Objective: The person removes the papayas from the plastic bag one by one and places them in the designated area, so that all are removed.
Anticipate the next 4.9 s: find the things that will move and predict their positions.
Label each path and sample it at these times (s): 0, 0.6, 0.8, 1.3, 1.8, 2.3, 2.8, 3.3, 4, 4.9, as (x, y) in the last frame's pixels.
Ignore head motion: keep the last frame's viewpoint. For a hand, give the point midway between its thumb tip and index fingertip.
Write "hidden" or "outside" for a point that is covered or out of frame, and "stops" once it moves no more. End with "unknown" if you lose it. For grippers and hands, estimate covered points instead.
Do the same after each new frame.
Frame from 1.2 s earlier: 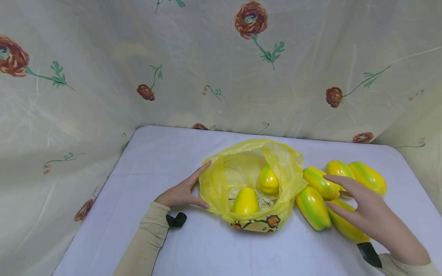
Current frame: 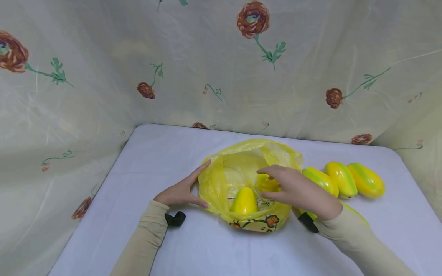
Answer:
yellow-green papaya: (244, 202) (244, 202) (244, 202) (243, 202) (242, 195) (242, 197) (245, 192) (251, 185) (268, 178) (297, 177)
right hand: (261, 180) (247, 186) (244, 190) (239, 199) (240, 191) (241, 193) (243, 189) (250, 182) (266, 175) (295, 172)

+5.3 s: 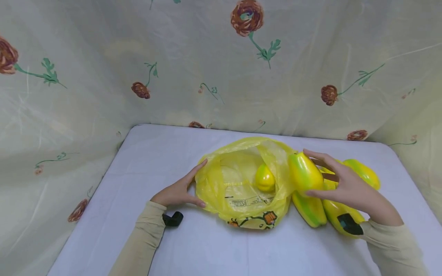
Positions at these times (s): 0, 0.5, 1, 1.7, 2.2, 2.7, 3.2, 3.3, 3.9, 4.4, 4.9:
yellow-green papaya: (306, 174) (326, 176) (342, 180) (365, 191) (372, 201) (368, 210) (364, 213) stops
right hand: (304, 169) (323, 171) (339, 174) (363, 182) (366, 192) (363, 200) (357, 203) (356, 203) (356, 201) (365, 192) (357, 174)

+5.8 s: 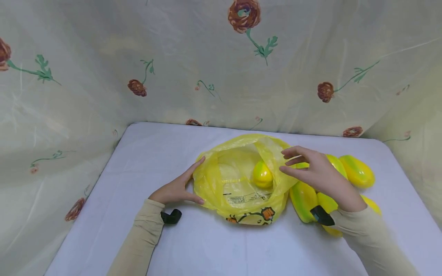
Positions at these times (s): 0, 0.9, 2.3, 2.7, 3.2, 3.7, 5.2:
yellow-green papaya: (262, 174) hidden (249, 166) (249, 166) (247, 164) (253, 164) (285, 192)
right hand: (281, 160) (250, 168) (248, 166) (247, 164) (246, 161) (253, 158) (286, 187)

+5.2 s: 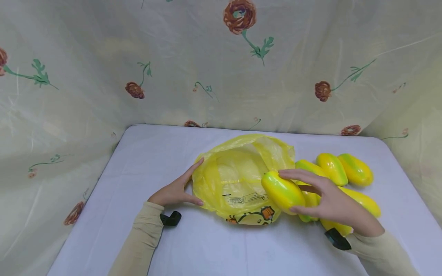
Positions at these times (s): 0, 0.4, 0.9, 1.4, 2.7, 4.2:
yellow-green papaya: (283, 192) (290, 203) (298, 217) (300, 228) stops
right hand: (284, 187) (290, 199) (297, 214) (297, 225) (298, 227) unknown

